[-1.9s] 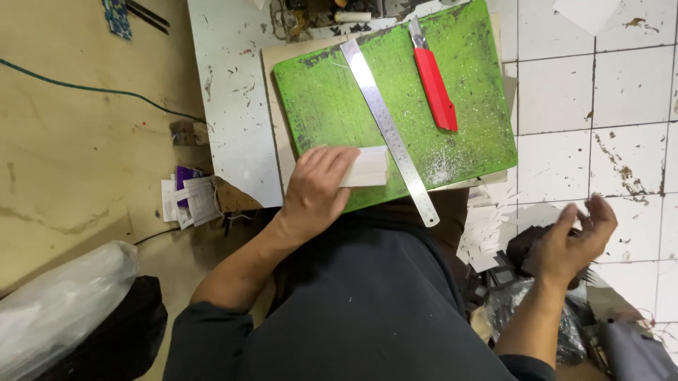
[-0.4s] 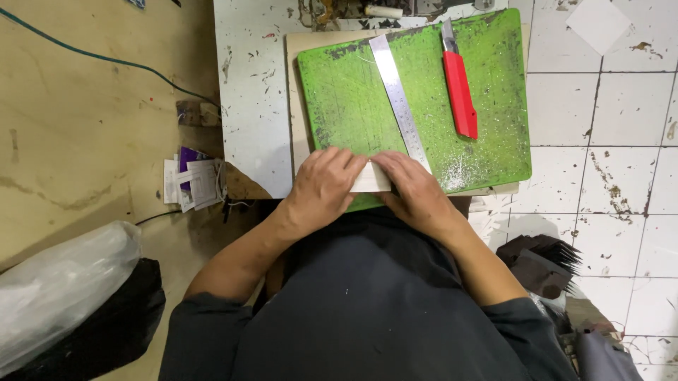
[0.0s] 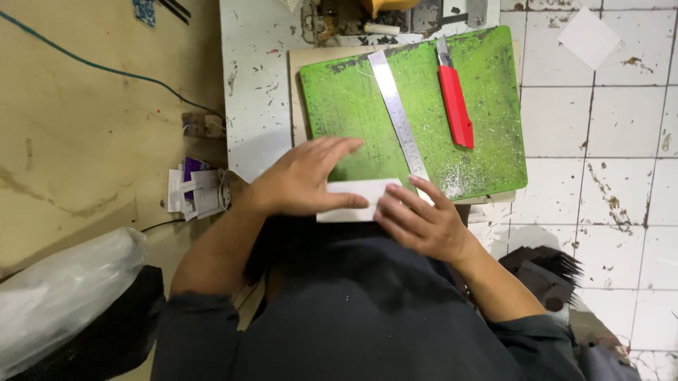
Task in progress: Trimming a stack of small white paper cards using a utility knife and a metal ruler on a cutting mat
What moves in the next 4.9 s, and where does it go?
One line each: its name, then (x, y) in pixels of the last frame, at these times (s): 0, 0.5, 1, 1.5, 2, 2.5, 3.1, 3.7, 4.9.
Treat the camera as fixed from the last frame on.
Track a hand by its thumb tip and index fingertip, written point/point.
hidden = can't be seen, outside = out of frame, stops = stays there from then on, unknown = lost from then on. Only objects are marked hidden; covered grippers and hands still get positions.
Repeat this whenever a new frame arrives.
stack of white paper cards: (359, 200) (361, 171) (353, 146) (354, 144) (355, 142) (353, 143) (353, 142) (353, 144) (369, 142)
metal ruler: (404, 138) (407, 138) (444, 158) (417, 165) (448, 170) (417, 175) (399, 179) (397, 165) (420, 177)
left hand: (368, 211)/(360, 145) (366, 193)/(363, 154) (353, 166)/(352, 123) (356, 164)/(352, 124) (358, 158)/(354, 122) (352, 161)/(352, 124) (353, 155)/(352, 122) (354, 164)/(350, 122) (367, 157)/(373, 117)
right hand: (378, 223)/(373, 218) (426, 212)/(432, 176) (435, 238)/(448, 208) (412, 243)/(420, 215) (449, 224)/(443, 207) (427, 226)/(418, 212) (411, 230)/(401, 216) (415, 236)/(414, 212) (429, 238)/(417, 226)

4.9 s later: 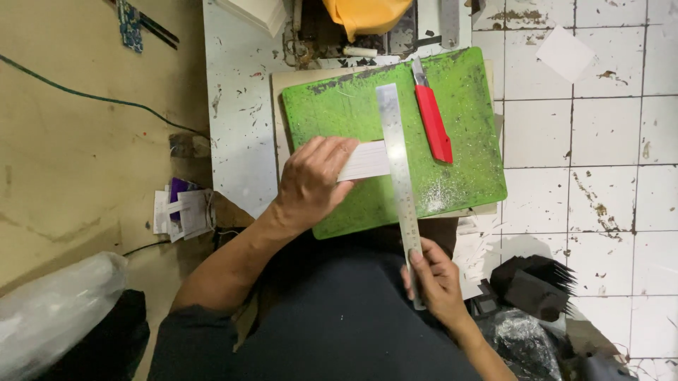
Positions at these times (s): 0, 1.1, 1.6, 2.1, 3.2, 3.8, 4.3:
metal ruler: (404, 195) (413, 176) (406, 186) (415, 183) (405, 186) (400, 184) (398, 179)
left hand: (350, 176)/(353, 139) (348, 160)/(350, 133) (343, 171)/(352, 137) (343, 177)/(353, 140) (346, 172)/(351, 134) (346, 171)/(355, 139) (347, 149)/(349, 137)
right hand: (413, 255)/(402, 242) (424, 255)/(426, 235) (418, 244)/(407, 230) (421, 241)/(410, 228) (416, 247)/(406, 232) (413, 254)/(412, 231) (410, 249)/(414, 229)

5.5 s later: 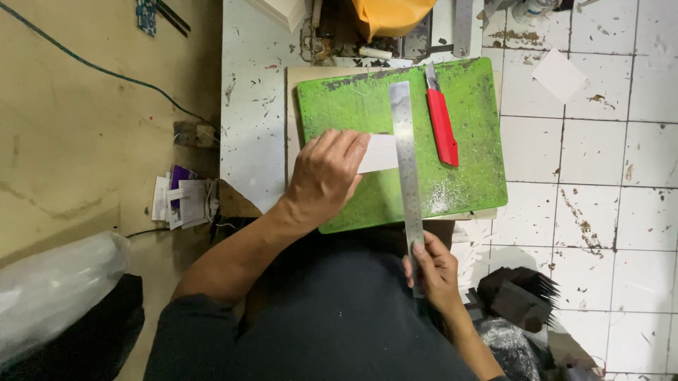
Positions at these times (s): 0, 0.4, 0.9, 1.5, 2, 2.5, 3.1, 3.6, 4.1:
stack of white paper cards: (360, 155) (362, 161) (369, 178) (374, 196) (385, 218) (410, 210) (410, 205) (416, 201) (421, 198)
metal ruler: (410, 188) (438, 174) (396, 151) (379, 144) stops
left hand: (351, 172)/(367, 137) (358, 180)/(367, 145) (370, 197)/(365, 157) (367, 215)/(375, 174) (393, 228)/(402, 210) (433, 220)/(429, 206) (427, 224)/(436, 212) (427, 219)/(433, 213) (428, 216)/(446, 207)
right hand: (417, 246)/(406, 230) (436, 243)/(429, 225) (402, 210)/(415, 186) (427, 207)/(421, 187) (399, 246)/(412, 222) (419, 236)/(422, 235) (420, 231)/(422, 232) (455, 210)/(458, 220) (441, 118)/(447, 106)

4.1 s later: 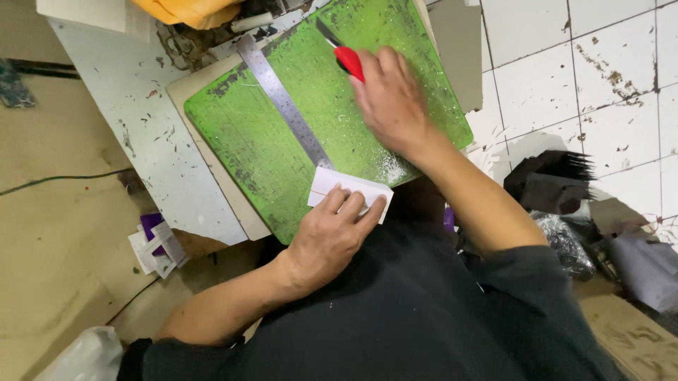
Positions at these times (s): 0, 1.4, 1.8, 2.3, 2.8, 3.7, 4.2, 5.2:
stack of white paper cards: (351, 196) (362, 182) (364, 182) (364, 182) (357, 182) (354, 187) (358, 182) (360, 180)
red utility knife: (358, 70) (423, 231) (423, 232) (422, 233) (418, 237) (412, 224) (418, 232) (414, 235)
left hand: (365, 213)/(381, 196) (375, 205)/(397, 190) (376, 205)/(399, 190) (377, 204)/(399, 189) (374, 205)/(394, 187) (373, 214)/(392, 189) (373, 206)/(393, 188) (372, 202)/(394, 187)
right hand: (352, 78)/(355, 57) (417, 235)/(416, 209) (415, 237)/(416, 211) (416, 236)/(416, 212) (412, 247)/(416, 225) (402, 237)/(410, 225) (410, 241)/(413, 219) (409, 243)/(410, 222)

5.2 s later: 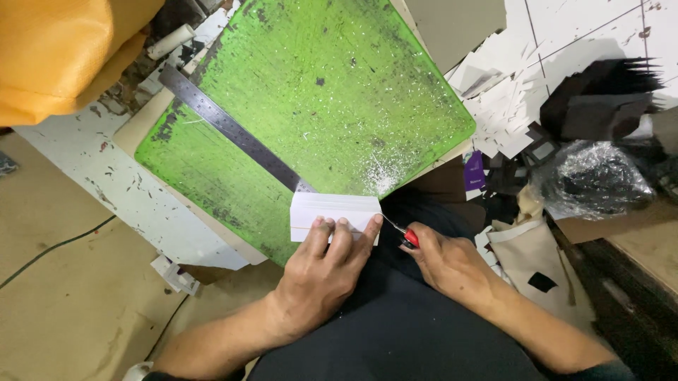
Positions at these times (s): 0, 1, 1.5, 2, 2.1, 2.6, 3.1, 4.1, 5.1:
red utility knife: (418, 243) (411, 228) (434, 232) (430, 236) (430, 237) (428, 236) (428, 235) (418, 221) (421, 229)
right hand: (414, 251)/(412, 229) (411, 242)/(407, 219) (422, 249)/(425, 217) (419, 248)/(420, 219) (419, 247)/(420, 220) (417, 244)/(421, 219) (419, 245)/(424, 224) (415, 235)/(418, 219) (413, 243)/(411, 219)

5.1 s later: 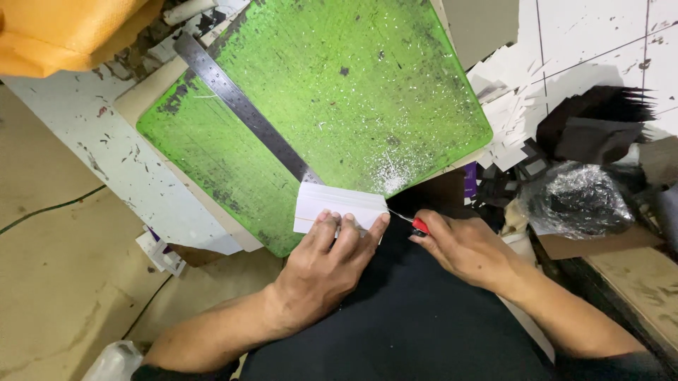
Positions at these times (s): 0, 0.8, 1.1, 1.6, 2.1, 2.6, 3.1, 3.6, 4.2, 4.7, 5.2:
red utility knife: (427, 230) (422, 225) (422, 221) (418, 222) (426, 230) (407, 255) (406, 255) (407, 254) (408, 257) (408, 256) (400, 236)
right hand: (417, 243)/(418, 219) (418, 236)/(420, 217) (419, 214)/(424, 237) (413, 237)/(421, 220) (412, 242)/(419, 219) (393, 261)/(404, 235) (392, 261)/(403, 234) (394, 261)/(406, 237) (395, 265)/(406, 241) (394, 264)/(404, 241) (390, 247)/(401, 227)

